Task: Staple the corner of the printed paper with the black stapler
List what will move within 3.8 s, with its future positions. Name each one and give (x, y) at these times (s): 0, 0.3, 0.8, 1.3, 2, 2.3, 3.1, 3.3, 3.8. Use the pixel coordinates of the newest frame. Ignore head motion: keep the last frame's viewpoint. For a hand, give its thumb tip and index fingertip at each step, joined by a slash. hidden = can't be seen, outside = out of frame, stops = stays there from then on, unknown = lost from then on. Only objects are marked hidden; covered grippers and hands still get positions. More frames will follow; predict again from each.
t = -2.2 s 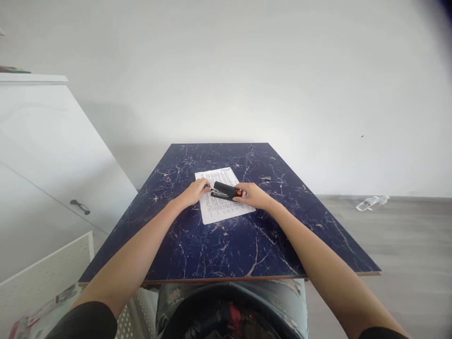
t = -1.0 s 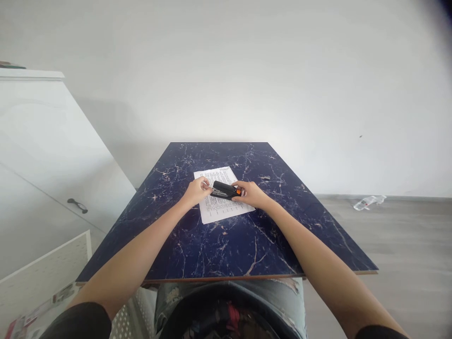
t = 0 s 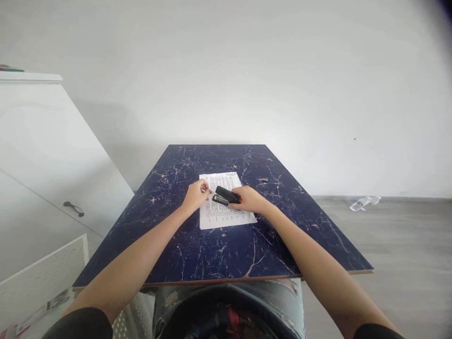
black stapler with orange button: (227, 196) (231, 199) (266, 215) (277, 218) (277, 218) (277, 218) (277, 218) (274, 218) (270, 218)
printed white paper: (225, 201) (229, 202) (259, 215) (269, 217) (269, 217) (269, 217) (270, 217) (266, 218) (261, 217)
left hand: (208, 192)/(207, 191) (208, 193)/(207, 192) (210, 195)/(210, 195) (210, 195)/(211, 194) (210, 195)/(210, 195) (211, 195)/(210, 195) (239, 223)/(251, 215) (238, 222)/(246, 217) (234, 221)/(245, 220)
right hand: (230, 205)/(237, 202) (235, 210)/(241, 206) (269, 223)/(276, 220) (298, 188)/(292, 194) (277, 184)/(281, 188) (277, 184)/(277, 189) (270, 183)/(268, 183) stops

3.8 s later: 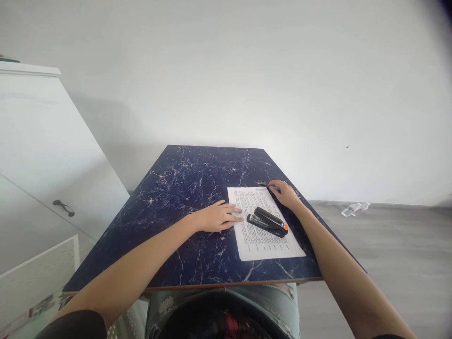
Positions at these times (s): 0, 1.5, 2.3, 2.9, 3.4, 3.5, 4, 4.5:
black stapler with orange button: (268, 222) (189, 213) (185, 213) (181, 211) (208, 200) (213, 195) (249, 195) (245, 201)
printed white paper: (260, 221) (185, 212) (180, 215) (179, 213) (206, 201) (207, 202) (206, 198) (207, 198)
small strip of staples: (263, 184) (221, 171) (169, 172) hidden hidden hidden hidden hidden
left hand: (234, 225)/(245, 224) (157, 216)/(175, 196) (151, 182)/(151, 187) (154, 183)/(151, 187) (153, 182)/(153, 187) (159, 181)/(158, 185) (232, 223)/(226, 202) (228, 218)/(226, 203)
right hand: (271, 188)/(268, 186) (221, 176)/(218, 172) (170, 175)/(168, 172) (166, 215)/(171, 204) (202, 197)/(202, 194) (209, 191)/(209, 187) (246, 195)/(242, 192) (243, 201)/(237, 199)

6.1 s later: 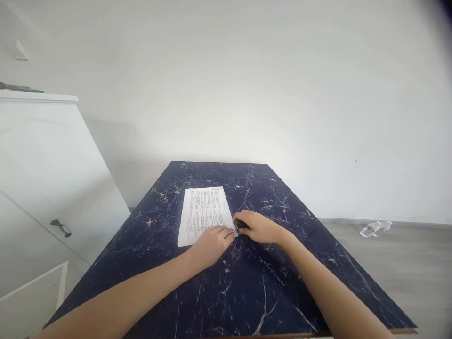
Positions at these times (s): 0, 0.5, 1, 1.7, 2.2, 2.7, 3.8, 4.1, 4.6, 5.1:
black stapler with orange button: (245, 226) (248, 226) (248, 228) (247, 230) (248, 232) (247, 236) (261, 226) (262, 226) (264, 225) (261, 215)
printed white paper: (206, 215) (206, 215) (206, 215) (206, 215) (206, 215) (206, 215) (206, 215) (206, 215) (214, 219) (223, 228)
left hand: (228, 239)/(235, 236) (227, 239)/(234, 237) (227, 240)/(234, 238) (228, 239)/(235, 237) (229, 239)/(235, 237) (228, 240)/(234, 238) (229, 241)/(230, 228) (232, 247)/(233, 234) (201, 215)/(200, 205) (202, 211)/(200, 202)
right hand: (242, 230)/(236, 227) (238, 212)/(247, 226) (240, 211)/(247, 224) (238, 215)/(244, 227) (238, 216)/(244, 227) (234, 219)/(240, 227) (253, 205)/(262, 219) (250, 213)/(259, 220) (260, 221)/(263, 219) (254, 209)/(259, 207)

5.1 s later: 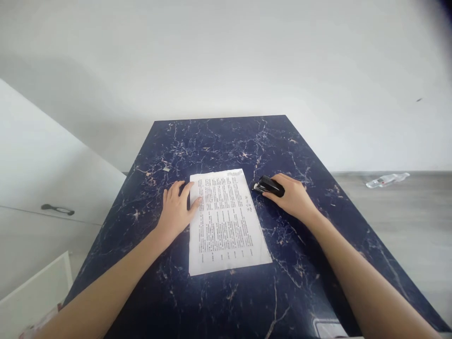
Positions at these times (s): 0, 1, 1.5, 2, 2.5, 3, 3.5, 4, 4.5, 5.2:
black stapler with orange button: (270, 187) (266, 183) (268, 179) (222, 214) (223, 220) (223, 219) (224, 219) (225, 219) (223, 218) (221, 219)
small strip of staples: hidden hidden hidden hidden hidden hidden (167, 187) (180, 197) hidden hidden
left hand: (197, 197)/(193, 184) (196, 196)/(196, 183) (196, 198)/(199, 191) (197, 200)/(202, 193) (173, 197)/(184, 199) (171, 193)/(181, 195) (167, 189)/(172, 187) (189, 196)/(194, 195) (206, 227)/(207, 212) (206, 230)/(208, 214)
right hand: (264, 190)/(270, 186) (267, 192)/(263, 178) (269, 184)/(272, 178) (227, 222)/(228, 215) (238, 233)/(232, 212) (235, 235)/(235, 223) (236, 233)/(238, 224) (237, 233)/(235, 217) (236, 222)/(224, 212) (237, 220)/(226, 215)

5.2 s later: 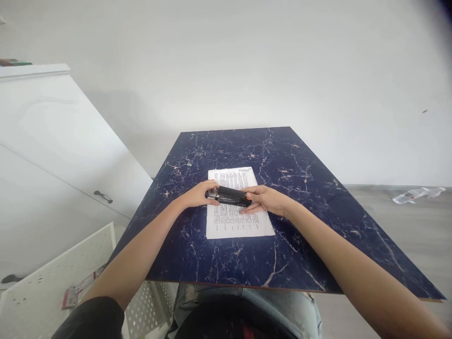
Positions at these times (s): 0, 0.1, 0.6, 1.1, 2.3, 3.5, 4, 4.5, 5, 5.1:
black stapler with orange button: (232, 197) (232, 197) (239, 189) (234, 189) (236, 188) (232, 193) stops
left hand: (220, 204)/(222, 194) (220, 204)/(220, 195) (218, 193)/(219, 179) (208, 176)/(220, 178) (204, 172)/(204, 168) (234, 204)/(229, 192) (185, 173)/(186, 175) (189, 174)/(192, 164) (187, 174)/(193, 166) (188, 175)/(195, 169)
right hand: (244, 195)/(236, 194) (243, 195)/(235, 194) (244, 193)/(244, 191) (246, 199)/(230, 195) (239, 192)/(243, 192) (240, 199)/(233, 199) (290, 170)/(288, 171) (293, 171)/(286, 167) (298, 174)/(293, 170) (297, 174)/(291, 168)

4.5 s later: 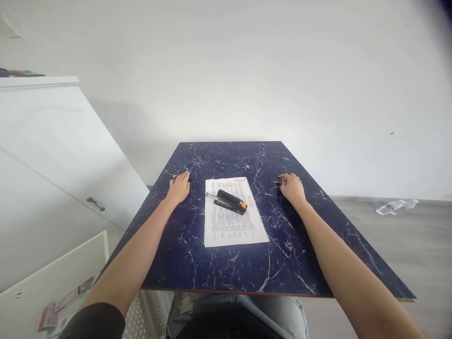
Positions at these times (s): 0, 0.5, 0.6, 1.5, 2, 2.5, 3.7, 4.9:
left hand: (188, 182)/(191, 173) (186, 182)/(192, 175) (187, 183)/(193, 178) (200, 181)/(203, 180) (216, 199)/(217, 198) (216, 199)/(218, 198) (211, 195)/(209, 190) (211, 192)/(213, 193)
right hand: (285, 182)/(279, 178) (289, 185)/(285, 181) (288, 184)/(282, 179) (274, 181)/(266, 177) (237, 201)/(234, 193) (236, 202)/(232, 201) (234, 211)/(233, 200) (231, 208)/(230, 198)

